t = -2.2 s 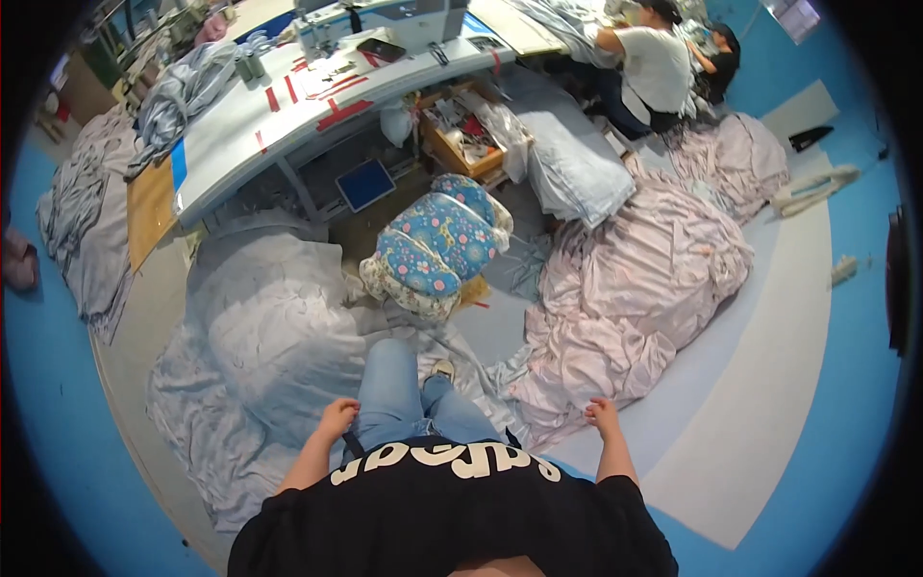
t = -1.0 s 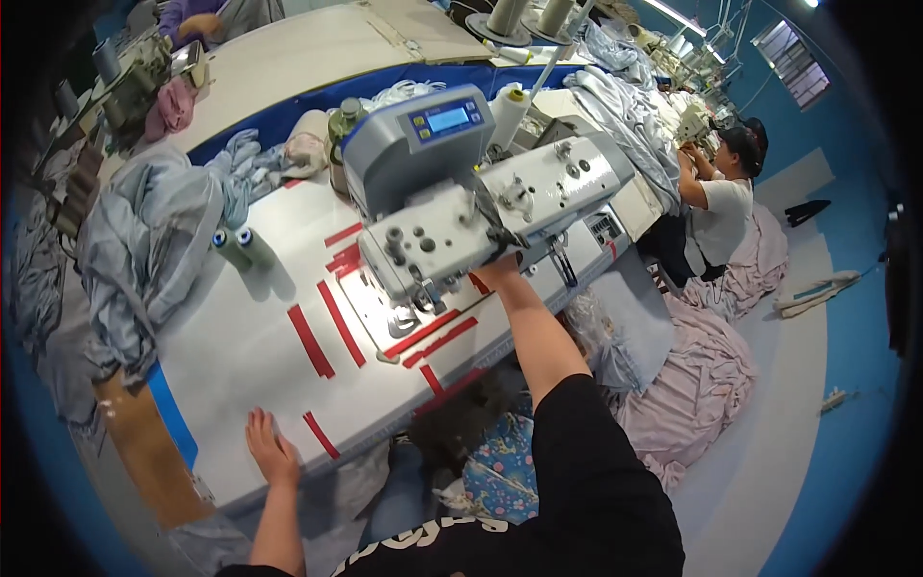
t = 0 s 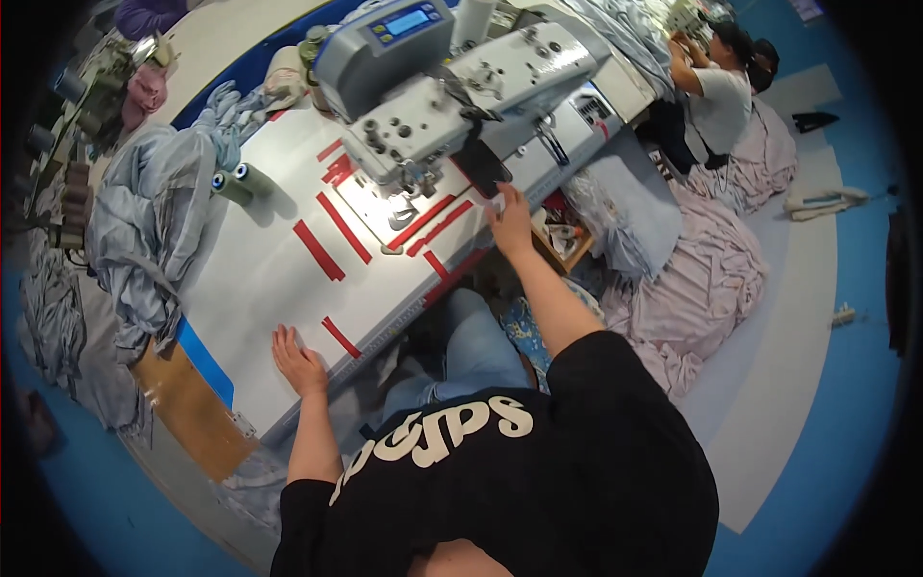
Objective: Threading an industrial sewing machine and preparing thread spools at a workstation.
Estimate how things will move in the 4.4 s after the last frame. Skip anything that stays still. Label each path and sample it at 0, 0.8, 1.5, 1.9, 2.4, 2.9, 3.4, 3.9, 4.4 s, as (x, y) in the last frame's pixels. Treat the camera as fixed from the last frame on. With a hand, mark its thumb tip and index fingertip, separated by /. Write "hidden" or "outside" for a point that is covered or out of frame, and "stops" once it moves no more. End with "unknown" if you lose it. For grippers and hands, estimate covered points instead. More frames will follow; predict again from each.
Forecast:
black smartphone: (480, 166) (483, 169) (483, 169) (483, 169) (457, 174) (506, 165) stops
left hand: (304, 352)/(292, 330) (302, 326)/(285, 315) (345, 317)/(330, 300) (371, 300)/(363, 285) (428, 251)/(429, 236) (484, 155)/(495, 136) outside outside outside
right hand: (489, 210)/(501, 186) (572, 156)/(566, 145) (572, 100)/(563, 91) (526, 159)/(514, 140) (467, 194)/(460, 151) (548, 125)/(540, 113) outside outside outside

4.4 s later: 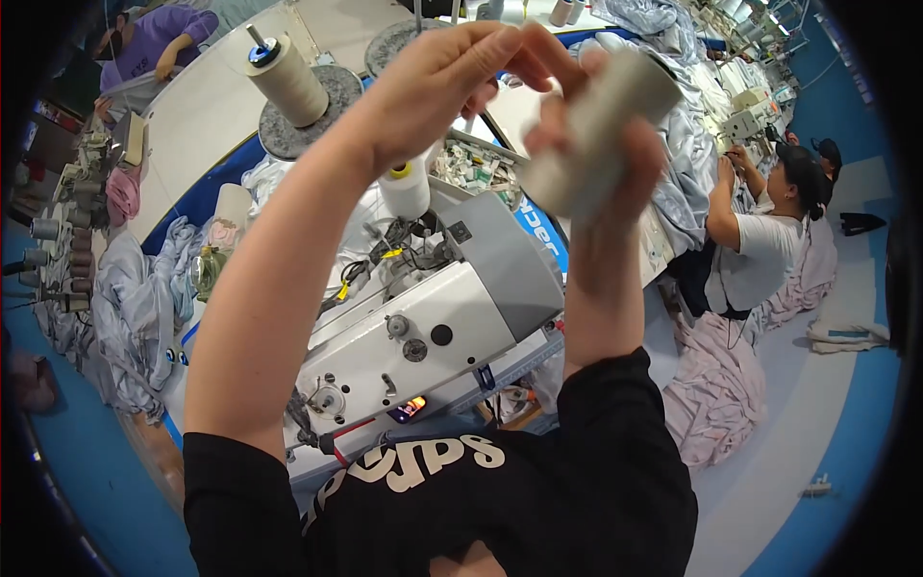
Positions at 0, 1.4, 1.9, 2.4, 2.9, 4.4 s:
beige thread cone: (603, 133) (395, 138) (376, 154) stops
green thread cone: (196, 357) (196, 357) (196, 357) (196, 357) (196, 357) (106, 345)
thin sewing thread: hidden (369, 101) (376, 143) hidden hidden hidden
left hand: (515, 42)/(527, 79) (246, 70)/(269, 52) (268, 62)/(291, 55) (282, 83)/(303, 78) (223, 255)/(167, 180) (107, 389)/(52, 359)
right hand: (625, 123)/(561, 55) (391, 157)/(394, 126) (384, 172)/(375, 146) (413, 137)/(408, 138) (488, 42)/(462, 36) (509, 83)/(497, 79)

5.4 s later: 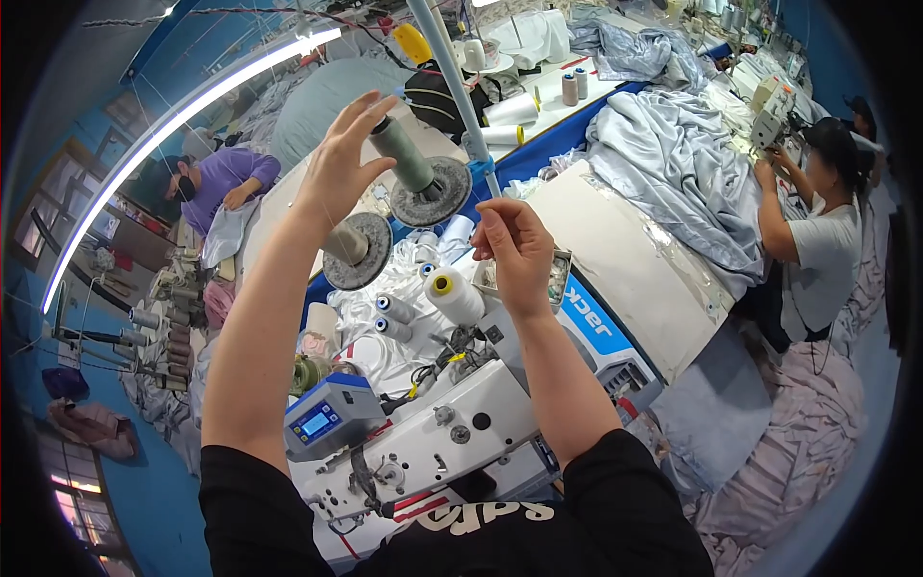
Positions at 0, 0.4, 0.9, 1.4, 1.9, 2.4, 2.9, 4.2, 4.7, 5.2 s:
thin sewing thread: hidden hidden hidden hidden hidden hidden hidden (326, 238) (288, 276) (315, 267)
left hand: (390, 163)/(392, 97) (392, 166)/(368, 127) (389, 140)/(382, 127) (380, 133)/(370, 122) (406, 140)/(385, 124) (405, 159)/(393, 148) (384, 158)/(385, 157) (338, 246)/(331, 226) (288, 284)/(271, 271) (318, 282)/(334, 269)

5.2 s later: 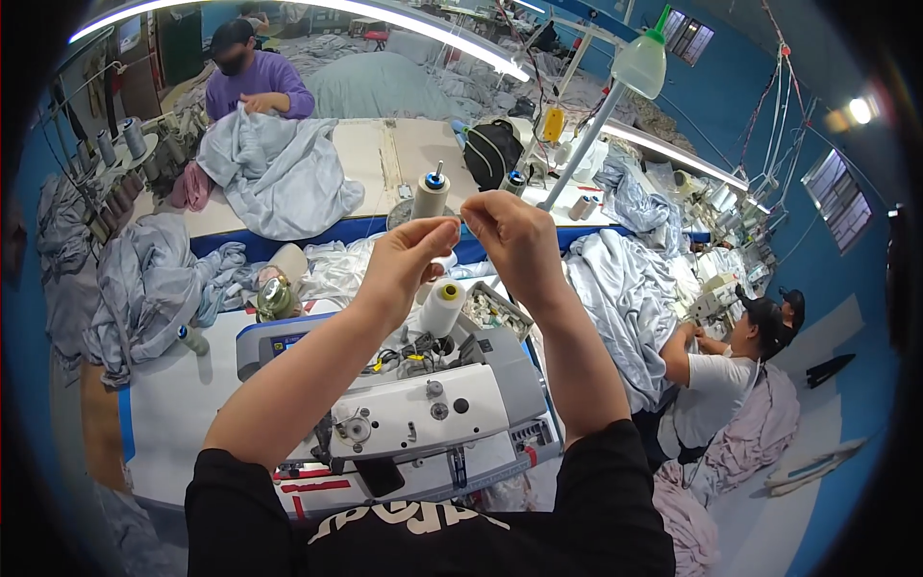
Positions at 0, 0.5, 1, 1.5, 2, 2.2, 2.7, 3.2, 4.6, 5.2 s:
thin sewing thread: (460, 219) (454, 204) (458, 212) (462, 231) (463, 241) (462, 244) (461, 241) (458, 245) hidden (372, 492)
left hand: (451, 230)/(458, 229) (424, 192)/(428, 192) (428, 208)/(434, 209) (458, 234)/(460, 234) (454, 241)/(456, 241) (456, 240)/(454, 238) (453, 238)/(444, 234) (456, 240)/(447, 239) (347, 409)/(360, 385) (321, 497)/(333, 486)
right hand: (473, 216)/(476, 209) (476, 216)/(477, 209) (483, 205)/(483, 199) (464, 217)/(452, 205) (468, 243)/(468, 241) (468, 252)/(472, 249) (476, 243)/(464, 244) (469, 243)/(461, 247) (430, 472)/(438, 460) (426, 465)/(426, 465)

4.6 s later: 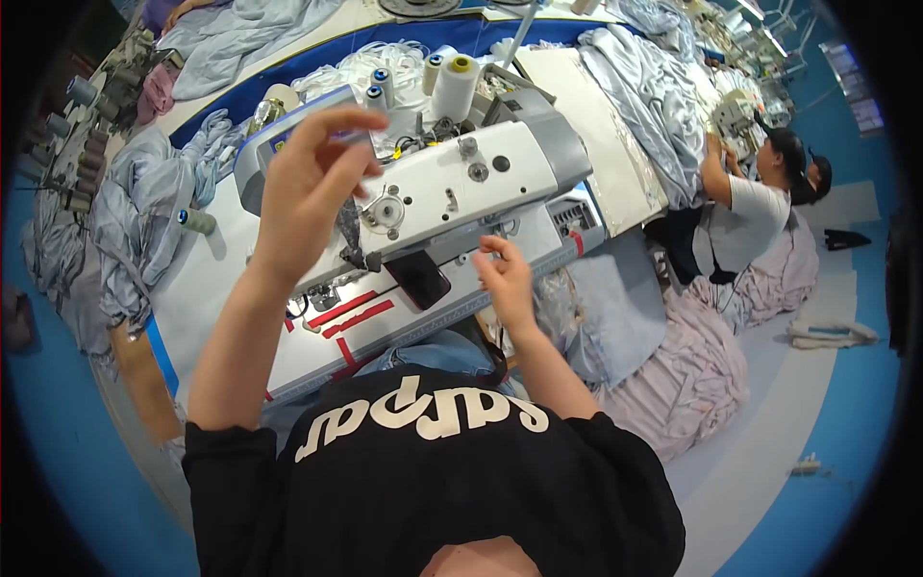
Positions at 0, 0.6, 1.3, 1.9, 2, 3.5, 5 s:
left hand: (367, 150)/(378, 121) (358, 311)/(370, 293) (390, 322)/(399, 307) (406, 304)/(415, 286) (404, 301)/(413, 284) (348, 358)/(356, 355) (395, 405)/(408, 397)
right hand: (476, 258)/(482, 243) (470, 251)/(470, 252) (452, 274)/(449, 274) (439, 273)/(434, 267) (438, 288)/(432, 280) (463, 259)/(468, 248) (448, 305)/(434, 292)

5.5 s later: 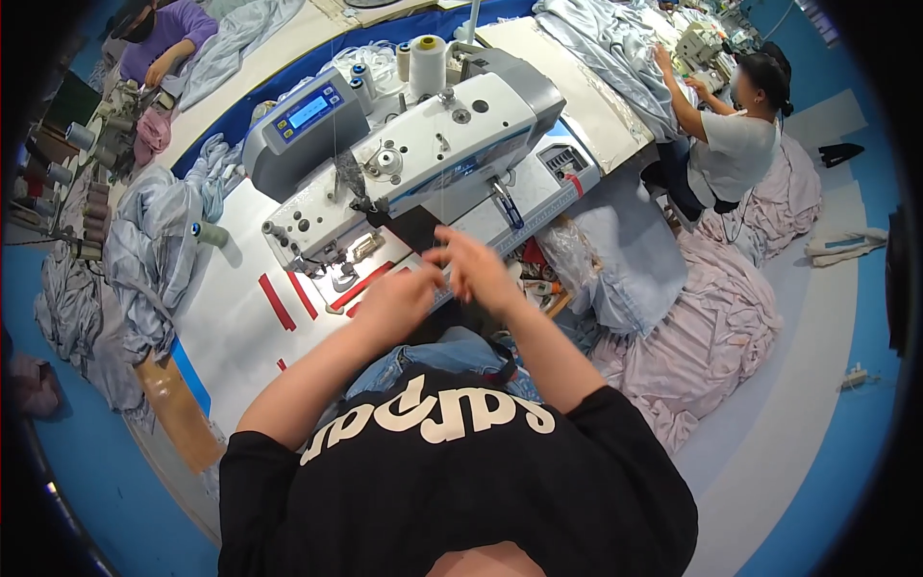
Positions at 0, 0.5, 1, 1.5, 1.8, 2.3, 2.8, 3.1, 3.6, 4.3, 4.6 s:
blue-handled thread snips: (508, 206) (508, 206) (508, 206) (508, 206) (508, 206) (502, 198) (509, 208) (501, 213) (468, 190) (459, 218) (566, 282)
thin sewing thread: (438, 260) (430, 233) (458, 260) (370, 169) (385, 167) (374, 138) (387, 149) (393, 137) (377, 161) (436, 231) hidden
left hand: (429, 289)/(439, 284) (400, 164)/(398, 155) (380, 176)/(378, 176) (371, 170)/(365, 169) (376, 172)/(370, 171) (375, 159)/(367, 158) (383, 163)/(378, 163) (378, 162)/(379, 158) (374, 177)/(369, 175) (425, 223)/(420, 218) (435, 264)/(433, 222)
right hand: (448, 256)/(433, 244) (422, 316)/(406, 306) (537, 326)/(526, 326) (513, 273)/(508, 268) (513, 219)/(510, 208) (503, 212)/(507, 194) (513, 219)/(516, 208) (501, 228)/(508, 214) (458, 210)/(466, 189) (430, 255)/(416, 250) (574, 293)/(575, 298)

